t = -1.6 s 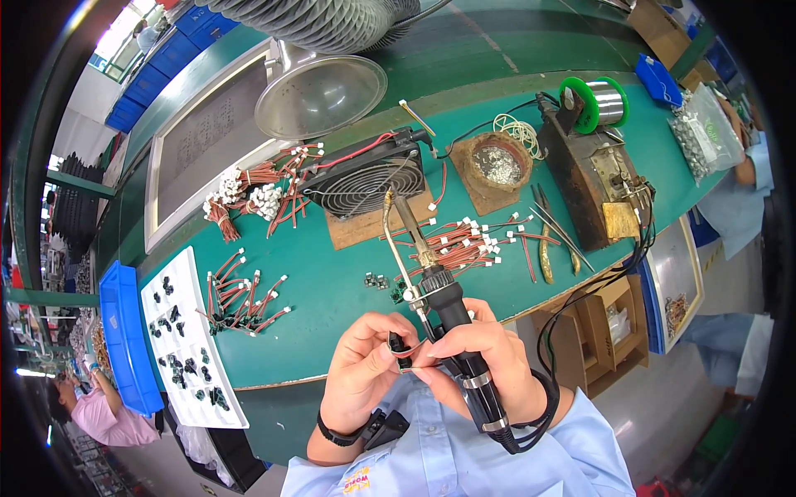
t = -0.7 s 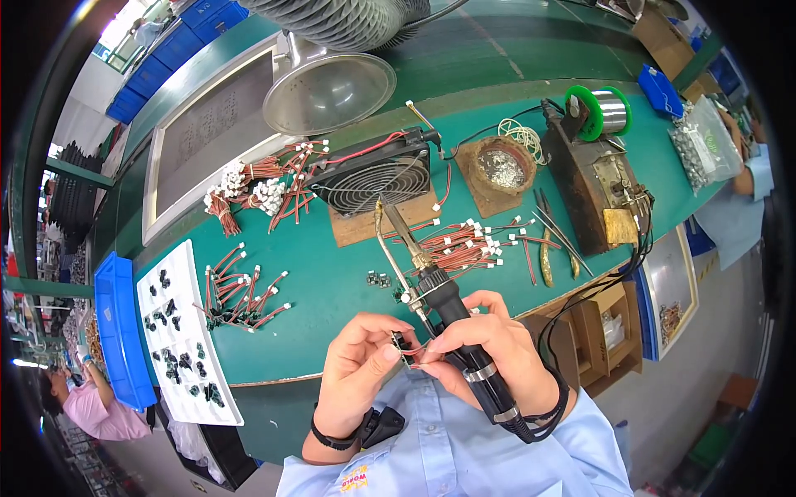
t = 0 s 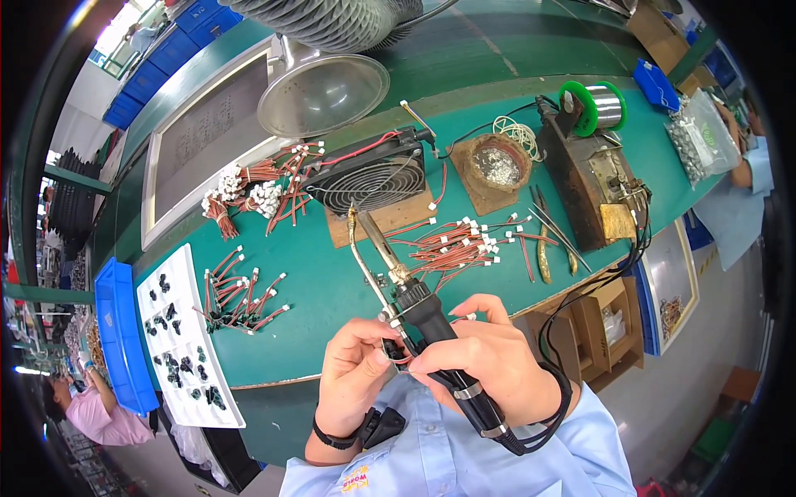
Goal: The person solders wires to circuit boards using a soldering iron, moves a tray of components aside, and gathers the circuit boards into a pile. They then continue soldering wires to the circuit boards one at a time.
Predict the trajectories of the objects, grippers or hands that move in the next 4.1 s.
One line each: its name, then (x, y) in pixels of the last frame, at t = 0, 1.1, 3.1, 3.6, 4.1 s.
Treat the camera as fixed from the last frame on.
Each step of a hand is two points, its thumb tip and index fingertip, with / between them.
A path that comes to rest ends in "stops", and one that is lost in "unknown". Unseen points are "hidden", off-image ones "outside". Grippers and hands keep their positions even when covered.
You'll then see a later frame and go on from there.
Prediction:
black soldering iron with solder feed tube: (428, 318) (428, 321) (464, 362) (465, 360) (466, 367)
small green circuit board with red wire leads: (396, 353) (402, 352) (368, 305) (369, 304) hidden
left hand: (381, 355)/(390, 333) (390, 347)/(397, 324) (371, 311)/(364, 313) (374, 310)/(367, 312) unknown
right hand: (431, 377)/(415, 360) (433, 372)/(413, 364) (470, 393)/(466, 371) (470, 392)/(465, 370) (469, 396)/(465, 378)

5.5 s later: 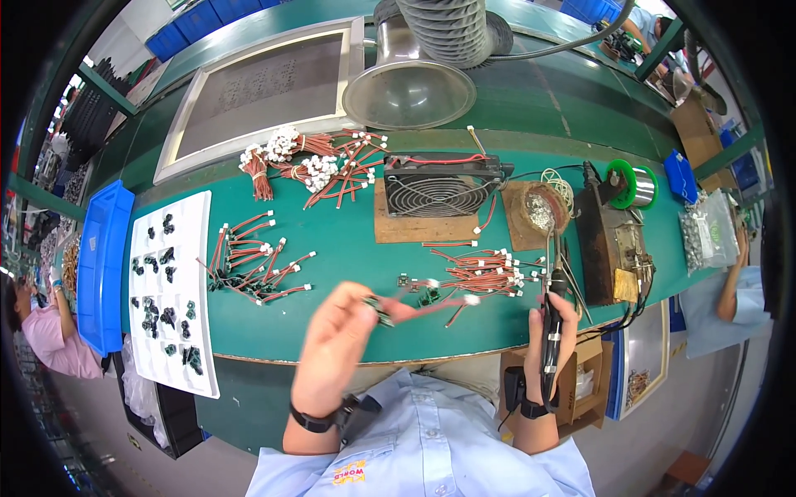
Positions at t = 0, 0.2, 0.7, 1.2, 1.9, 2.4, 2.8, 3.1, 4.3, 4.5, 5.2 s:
black soldering iron with solder feed tube: (552, 304) (540, 300) (501, 285) (504, 317) (524, 318) (536, 317) (516, 317) (502, 323) (489, 327) stops
small green circuit board with red wire leads: (378, 311) (264, 288) (256, 295) stops
small green circuit board with black sockets: (428, 296) (428, 296) (428, 296) (428, 296) (418, 308) (411, 316) (431, 355) (442, 383) stops
red wire lead with white connector: hidden hidden hidden (474, 347) (498, 335) (505, 341) (484, 352) (463, 369) (467, 380) stops
left hand: (362, 304)/(371, 299) (274, 283)/(273, 276) (412, 335)/(409, 316) (462, 350)/(459, 343) (440, 327)/(438, 317) (398, 326)/(403, 314) (414, 355)/(425, 346) (434, 380)/(438, 364) (427, 379)/(432, 362) (425, 380)/(430, 363) (425, 379)/(426, 367)
right hand: (534, 310)/(550, 296) (512, 316)/(524, 304) (488, 306)/(493, 293) (467, 351)/(488, 339) (485, 340)/(505, 333) (497, 343)/(523, 335) (473, 355)/(508, 332) (457, 380)/(497, 350) (441, 386)/(484, 364) (444, 384)/(483, 364) unknown

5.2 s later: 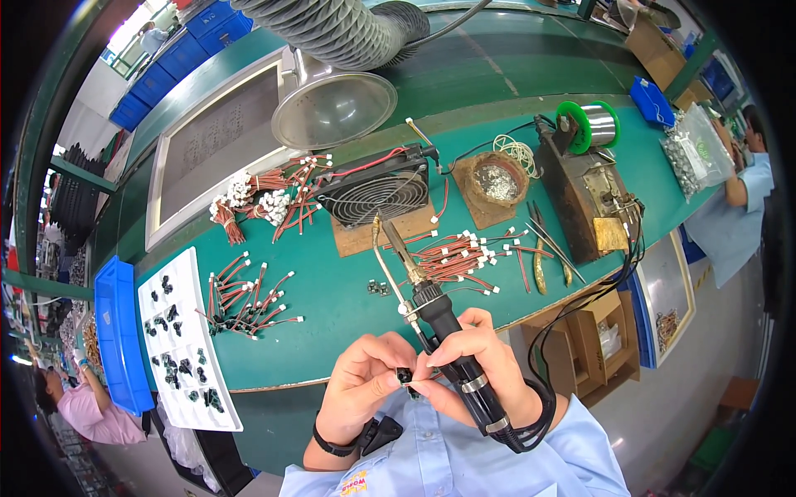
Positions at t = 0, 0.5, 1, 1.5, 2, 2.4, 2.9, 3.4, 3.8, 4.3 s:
black soldering iron with solder feed tube: (438, 320) (435, 322) (442, 316) (510, 329) (465, 381) (462, 378) (462, 379) (464, 380) (490, 366) (536, 318)
small green circuit board with black sockets: (407, 380) (406, 384) (407, 380) (385, 342) (370, 331) (370, 329) (370, 329) (374, 328) (366, 326) (362, 332)
red wire lead with white connector: (427, 377) (424, 380) (434, 372) (423, 314) (409, 304) (408, 301) (407, 301) (409, 298) (398, 295) (407, 305)
left hand: (394, 379)/(395, 367) (395, 381)/(397, 368) (400, 379)/(398, 364) (388, 338)/(376, 334) (382, 331)/(367, 328) (382, 329)/(369, 327) (382, 329)/(369, 328) (384, 329)/(369, 329) (377, 326)/(362, 326) (367, 328)/(361, 328)

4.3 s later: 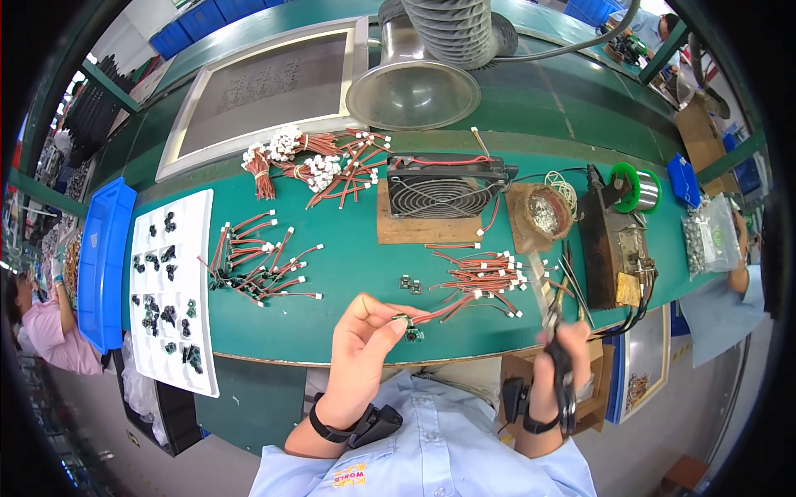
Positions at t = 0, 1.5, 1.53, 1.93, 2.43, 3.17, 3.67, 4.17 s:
black soldering iron with solder feed tube: (556, 348) (557, 291) (556, 295) (496, 297) (517, 319) (492, 326) (480, 330) (482, 328)
small green circuit board with black sockets: (408, 328) (385, 327) (381, 326) (382, 323) (443, 351) (434, 356) stops
red wire lead with white connector: (449, 309) (422, 301) (417, 300) (409, 298) (464, 328) (453, 356) stops
red wire lead with white connector: hidden hidden hidden hidden (481, 355) (457, 373) stops
left hand: (402, 323)/(395, 322) (384, 320)/(375, 320) (379, 321)/(370, 320) (374, 320)/(368, 316) (437, 348)/(443, 335) (419, 349)/(437, 335) stops
right hand: (529, 351)/(557, 322) (531, 305)/(549, 285) (522, 309)/(540, 290) (480, 313)/(488, 302) (473, 358)/(512, 334) (451, 376)/(486, 357) (438, 381)/(475, 363) (441, 381)/(478, 363)

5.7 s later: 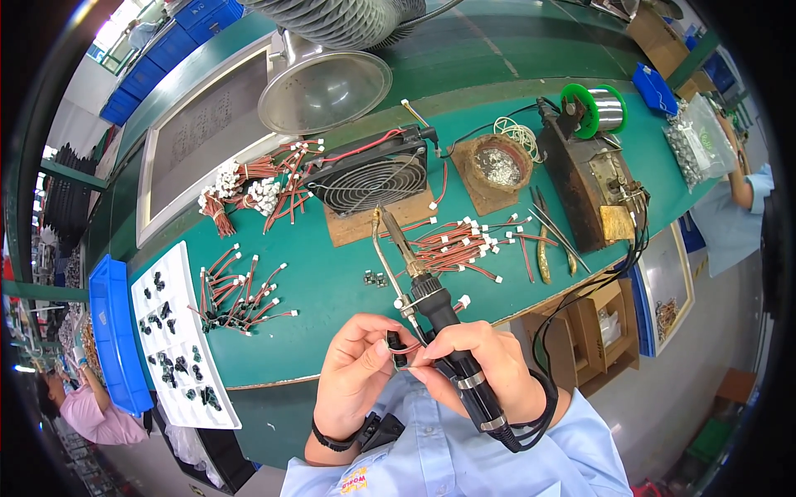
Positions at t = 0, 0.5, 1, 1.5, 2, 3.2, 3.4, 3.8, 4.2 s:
black soldering iron with solder feed tube: (439, 313) (432, 311) (426, 307) (422, 307) (422, 308) (432, 305) (448, 298) (531, 288) (477, 370)
small green circuit board with black sockets: (397, 350) (394, 351) (391, 355) (391, 358) (391, 358) (395, 355) (396, 350) (379, 333) (372, 314)
red wire lead with white connector: (413, 349) (409, 352) (405, 355) (403, 357) (403, 357) (409, 353) (418, 342) (396, 301) (375, 285)
red wire lead with white connector: (419, 363) (417, 365) (416, 366) (415, 368) (416, 368) (418, 365) (425, 357) (435, 315) (413, 292)
left hand: (379, 346)/(391, 326) (376, 350)/(384, 329) (373, 353)/(379, 338) (375, 355)/(379, 339) (377, 353)/(379, 339) (386, 356)/(388, 339) (389, 350)/(391, 332) (372, 329)/(378, 321) (368, 318)/(367, 309)
right hand: (416, 370)/(432, 345) (414, 373)/(428, 347) (414, 374)/(424, 340) (416, 377)/(425, 345) (416, 378)/(424, 341) (424, 370)/(427, 340) (425, 365)/(435, 325) (481, 342)/(525, 289) (477, 405)/(479, 382)

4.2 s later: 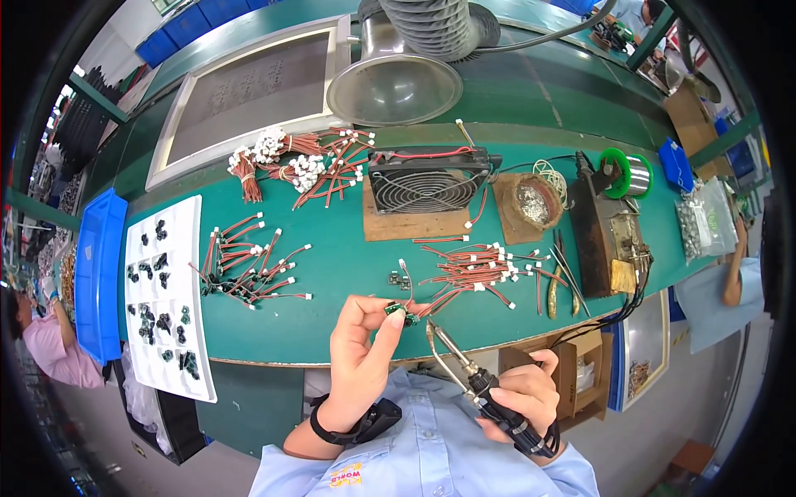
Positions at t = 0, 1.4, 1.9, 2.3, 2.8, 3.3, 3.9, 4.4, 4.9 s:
black soldering iron with solder feed tube: (483, 384) (477, 385) (480, 388) (560, 317) (482, 386) (519, 341) (548, 298) (541, 304) (539, 304)
small green circuit board with black sockets: (400, 313) (403, 315) (405, 318) (398, 325) (388, 315) (394, 316) (397, 323) (243, 274) (240, 278)
red wire lead with white connector: (409, 286) (410, 286) (411, 285) (420, 300) (396, 285) (401, 285) (416, 297) (260, 250) hidden
red wire lead with white connector: (445, 299) (445, 301) (446, 301) (458, 314) (435, 294) (441, 299) (455, 311) (294, 261) (281, 264)
left hand: (396, 316)/(396, 308) (401, 322)/(397, 313) (401, 324)/(398, 315) (394, 325)/(398, 321) (383, 316)/(385, 309) (389, 318)/(391, 311) (388, 321)/(396, 318) (231, 275)/(239, 266) (223, 267)/(191, 244)
right hand: (475, 417)/(486, 394) (472, 415)/(481, 396) (475, 418)/(484, 397) (530, 330)/(554, 304) (475, 422)/(490, 396) unknown

